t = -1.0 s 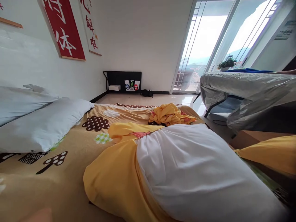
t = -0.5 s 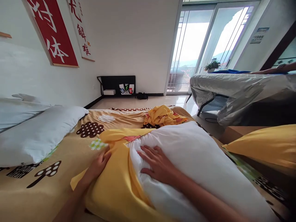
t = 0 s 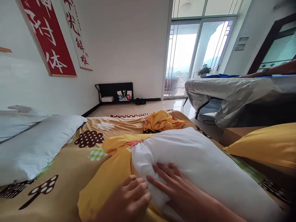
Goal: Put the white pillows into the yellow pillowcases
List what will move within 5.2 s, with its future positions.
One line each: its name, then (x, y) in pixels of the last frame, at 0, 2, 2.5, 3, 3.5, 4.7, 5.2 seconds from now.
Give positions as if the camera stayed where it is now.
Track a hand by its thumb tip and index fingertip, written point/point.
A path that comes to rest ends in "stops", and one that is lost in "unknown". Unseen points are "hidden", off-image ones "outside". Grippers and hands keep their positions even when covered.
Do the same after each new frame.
white pillow: (192, 171) (195, 173) (184, 173) (180, 173) (177, 173) (178, 178) (185, 183)
yellow pillowcase with cartoon print: (111, 176) hidden hidden (113, 178) (112, 175) (120, 163) (126, 155)
right hand: (167, 200)/(148, 180) (164, 190)/(159, 188) (154, 220)/(160, 221) unknown

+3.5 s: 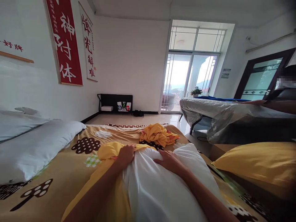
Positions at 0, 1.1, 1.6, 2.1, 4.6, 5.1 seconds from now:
white pillow: (169, 185) (171, 189) (175, 193) (182, 184) (193, 182) (188, 184)
yellow pillowcase with cartoon print: (106, 182) (117, 169) (122, 162) (118, 159) (115, 177) (120, 168)
left hand: (133, 151)/(135, 150) (135, 153)/(135, 154) (106, 146)/(106, 148) (95, 146)/(93, 145) unknown
right hand: (154, 160)/(157, 157) (154, 149)/(157, 158) (163, 135)/(164, 142) (160, 134)/(163, 138) (143, 138)/(150, 145) (155, 130)/(160, 138)

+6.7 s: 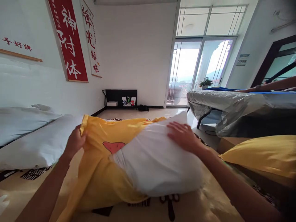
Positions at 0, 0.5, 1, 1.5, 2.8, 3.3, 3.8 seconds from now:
white pillow: (157, 157) (156, 148) (156, 141) (154, 149) (161, 165) (174, 173) (146, 166)
yellow pillowcase with cartoon print: (109, 155) (101, 159) (97, 160) (100, 160) (103, 153) (106, 143) hidden
right hand: (167, 136)/(164, 130) (168, 172)/(158, 158) (150, 149)/(141, 146) (152, 168)/(149, 168) (166, 194)/(159, 180) unknown

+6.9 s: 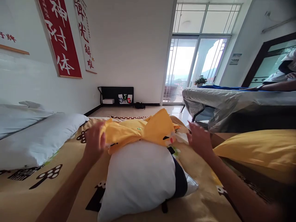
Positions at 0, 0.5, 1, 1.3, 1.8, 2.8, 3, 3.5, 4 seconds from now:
white pillow: (141, 173) (140, 169) (138, 144) (137, 157) (137, 161) (136, 154) (136, 156) (135, 153) (132, 154)
yellow pillowcase with cartoon print: (136, 133) (135, 126) stops
left hand: (103, 134)/(105, 125) (107, 193)/(110, 186) (128, 128)/(129, 133) (139, 145)/(136, 152) (149, 161)/(144, 159) (134, 137)/(130, 143) (134, 138)/(131, 143) (123, 136)/(125, 135) (112, 134)/(110, 130)
right hand: (188, 134)/(186, 125) (177, 166)/(168, 158) (153, 136)/(153, 140) (142, 153)/(148, 154) (144, 164)/(146, 161) (124, 160)/(125, 150) (127, 166)/(124, 152) (142, 156)/(131, 146) (137, 165)/(125, 154)

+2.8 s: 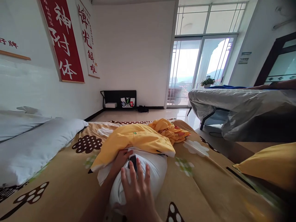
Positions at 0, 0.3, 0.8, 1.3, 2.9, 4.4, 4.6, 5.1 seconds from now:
white pillow: (136, 176) (136, 178) (134, 174) (131, 175) (147, 184) (145, 185) stops
yellow pillowcase with cartoon print: (133, 139) (133, 139) (133, 139) (136, 136) (138, 141) (136, 142) stops
left hand: (135, 150)/(129, 157) (134, 151)/(131, 156) (120, 149)/(123, 147) (108, 144)/(107, 139) (128, 151)/(130, 148) (127, 152)/(134, 153) (127, 162)/(132, 161) (129, 154)/(131, 153)
right hand: (120, 185)/(122, 170) (125, 191)/(121, 170) (144, 176)/(130, 162) (138, 190)/(122, 174) (158, 174)/(144, 164) (152, 180)/(134, 163) (153, 181)/(134, 166) (151, 181)/(134, 168)

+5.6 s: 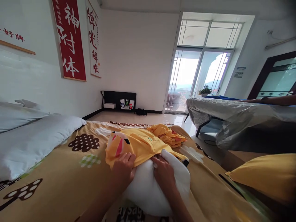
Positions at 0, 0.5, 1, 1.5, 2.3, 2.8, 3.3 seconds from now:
white pillow: (155, 184) (158, 178) (151, 176) (151, 176) (148, 177) (131, 180) (124, 182)
yellow pillowcase with cartoon print: (136, 146) (139, 142) (137, 139) (137, 141) (131, 142) (125, 142) (118, 142)
left hand: (131, 165)/(135, 164) (136, 163)/(135, 154) (119, 155)/(122, 149) (122, 159)/(122, 161) (127, 160)/(129, 160) (112, 167)/(110, 167) (120, 149)/(127, 145)
right hand: (158, 167)/(148, 156) (169, 162)/(162, 150) (151, 169)/(148, 151) (142, 173)/(140, 156) (141, 193)/(135, 165) (131, 197)/(141, 170) (121, 195)/(118, 183)

